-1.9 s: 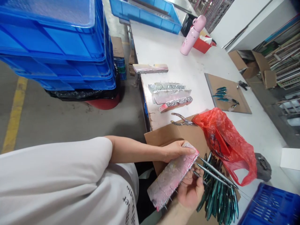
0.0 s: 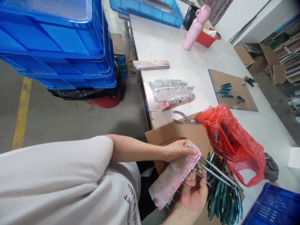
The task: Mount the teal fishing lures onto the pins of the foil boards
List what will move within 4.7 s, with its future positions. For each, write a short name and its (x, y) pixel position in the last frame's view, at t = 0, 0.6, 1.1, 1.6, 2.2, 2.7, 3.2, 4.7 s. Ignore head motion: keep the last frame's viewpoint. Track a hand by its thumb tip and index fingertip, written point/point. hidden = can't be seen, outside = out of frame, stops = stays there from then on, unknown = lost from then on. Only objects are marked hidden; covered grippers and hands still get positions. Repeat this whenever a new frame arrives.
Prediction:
teal fishing lure: (204, 179) (204, 179) (204, 179) (213, 188) (212, 184) (213, 185) (213, 187) (212, 184)
right hand: (203, 177)/(205, 172) (203, 177)/(203, 171) (202, 177)/(203, 171) (205, 182)/(210, 175) (204, 178)/(209, 172) (204, 203)/(209, 202) unknown

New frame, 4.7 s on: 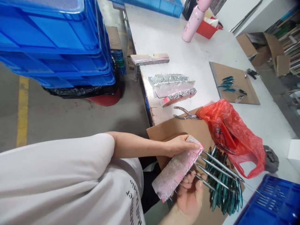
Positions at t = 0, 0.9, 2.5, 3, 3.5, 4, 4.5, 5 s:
teal fishing lure: (205, 183) (215, 190) (214, 192) (216, 193) (215, 192) (214, 192) (214, 190) (213, 190)
teal fishing lure: hidden hidden hidden (209, 209) (200, 193) (199, 194) (199, 191) (206, 197)
right hand: (198, 181)/(201, 177) (200, 179)/(204, 177) (207, 176)/(207, 180) (200, 198)/(201, 196) (193, 187)/(194, 183) stops

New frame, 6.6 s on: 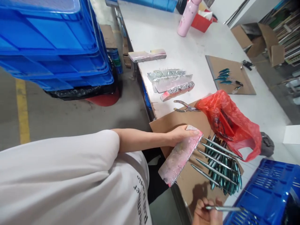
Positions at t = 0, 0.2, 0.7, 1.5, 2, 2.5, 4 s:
teal fishing lure: (223, 208) (205, 185) (199, 183) (197, 181) (199, 183) (202, 183) hidden
right hand: (215, 208)/(217, 201) (197, 184)/(199, 180) (193, 180)/(193, 176) (192, 179)/(192, 174) stops

